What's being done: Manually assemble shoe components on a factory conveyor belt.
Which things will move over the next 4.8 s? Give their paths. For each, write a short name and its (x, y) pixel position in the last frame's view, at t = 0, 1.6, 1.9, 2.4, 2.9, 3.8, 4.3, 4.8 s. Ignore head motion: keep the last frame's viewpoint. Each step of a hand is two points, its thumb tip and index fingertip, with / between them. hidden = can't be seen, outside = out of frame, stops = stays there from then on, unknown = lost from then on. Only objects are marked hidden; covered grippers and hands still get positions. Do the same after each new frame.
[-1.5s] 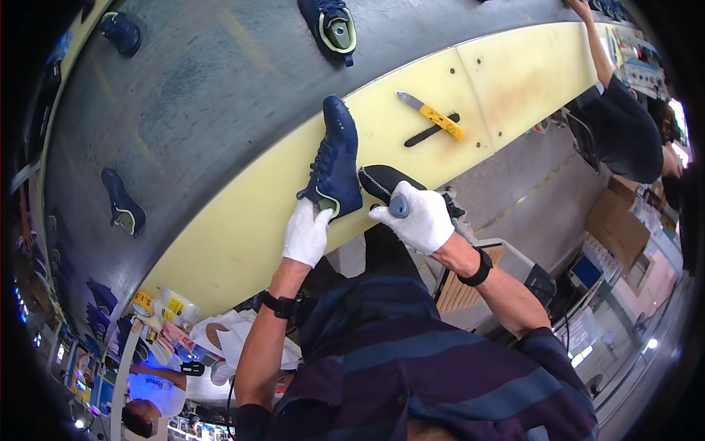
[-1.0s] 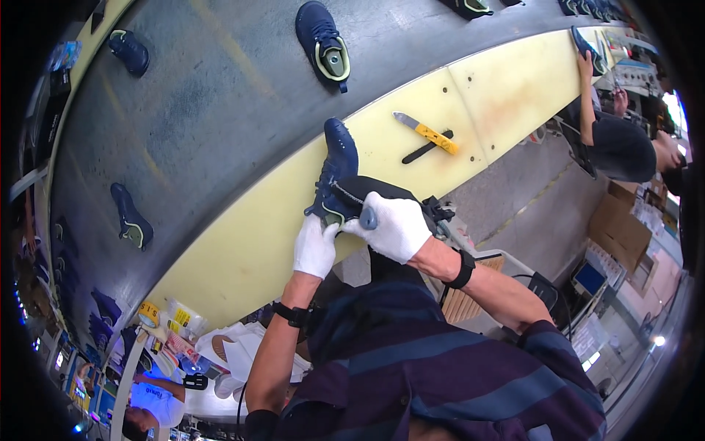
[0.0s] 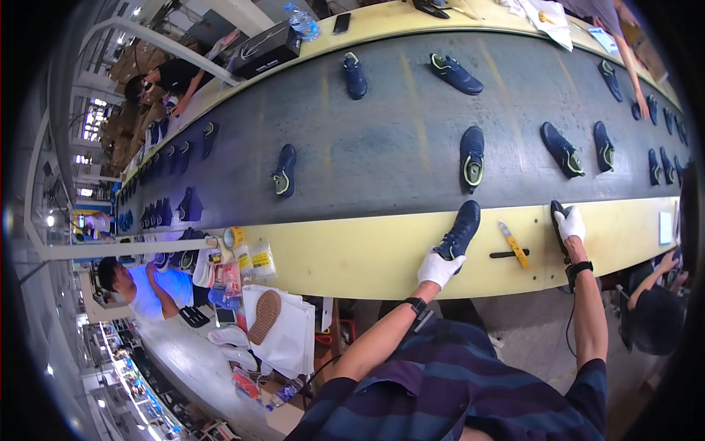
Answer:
navy sneaker with green lining: (459, 233) (484, 275) (500, 296) (471, 289) (443, 278) (435, 250) (314, 179) (293, 170)
black handheld iron with hose: (563, 227) (577, 235) stops
left hand: (466, 258)/(440, 248) (450, 305)/(438, 275) (464, 347)/(448, 292) (452, 277)/(470, 267) (431, 248)/(452, 260) (419, 243)/(435, 255) (296, 195)/(319, 193) (270, 183)/(256, 183)
right hand: (557, 213)/(567, 211) (466, 301)/(469, 260) (486, 292)/(482, 262) (490, 251)/(461, 251) (452, 293)/(461, 267) (454, 254)/(457, 255) (453, 277)/(456, 281) (452, 266)/(456, 280)

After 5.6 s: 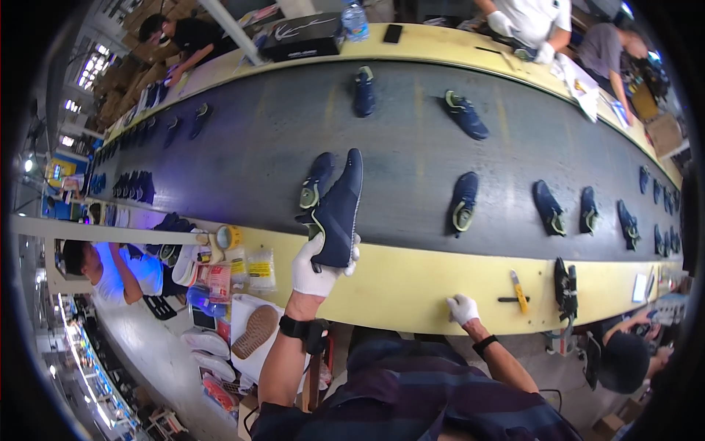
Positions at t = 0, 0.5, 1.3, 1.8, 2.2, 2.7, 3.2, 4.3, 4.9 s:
navy sneaker with green lining: (338, 213) (508, 291) (509, 314) (490, 319) (475, 321) (476, 314) (485, 315) (544, 326) (464, 297)
black handheld iron with hose: (565, 288) (565, 288) (565, 288) (565, 288) (565, 288) (565, 288) (571, 285) (557, 302) (553, 296)
left hand: (318, 232)/(344, 225) (485, 342)/(497, 297) (497, 330)/(489, 311) (482, 307)/(493, 316) (467, 297)/(483, 314) (468, 293)/(478, 314) (473, 295)/(485, 314) (514, 336)/(524, 332) (428, 289)/(459, 306)
right hand: (449, 298)/(451, 307) (530, 286)/(508, 276) (531, 313)/(512, 301) (513, 313)/(493, 305) (487, 347)/(499, 327) (503, 307)/(502, 310) (565, 276)/(577, 267) (552, 294)/(559, 294) (554, 285)/(560, 286)

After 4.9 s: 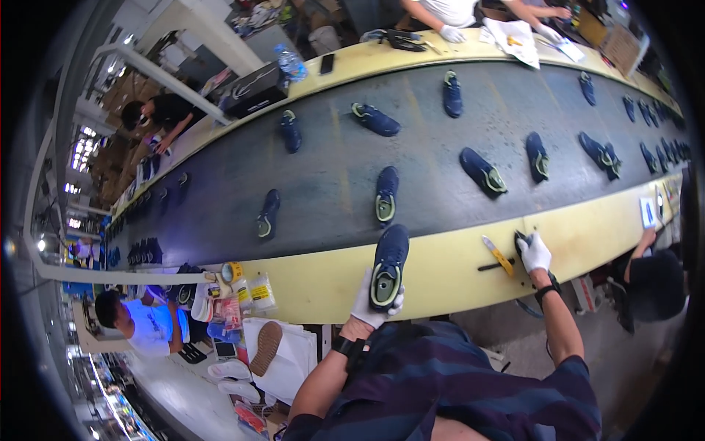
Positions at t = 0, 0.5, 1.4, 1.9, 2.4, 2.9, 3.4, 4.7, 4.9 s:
navy sneaker with green lining: (388, 267) (300, 199) (306, 211) stops
navy sneaker with green lining: (386, 195) (386, 195) (401, 195) (437, 235) (448, 269) (444, 265) (451, 258) (491, 239) (485, 241)
black handheld iron with hose: (527, 251) (527, 254) (531, 251) (533, 250) (534, 250) (538, 255) (473, 270) (562, 243) (562, 243)
left hand: (363, 269)/(395, 278) (291, 220)/(316, 220) (404, 219)/(385, 201) (426, 278)/(412, 242) (423, 287)/(450, 287) (437, 270)/(440, 274) (438, 280)/(435, 275) (481, 269)/(468, 261) (472, 270)/(462, 261)
right hand: (521, 240)/(530, 240) (524, 243)/(533, 244) (529, 242)/(538, 243) (530, 238)/(538, 241) (532, 236)/(539, 238) (527, 249)/(536, 251) (453, 269)/(465, 268) (477, 258)/(477, 255) (468, 263)/(469, 260)

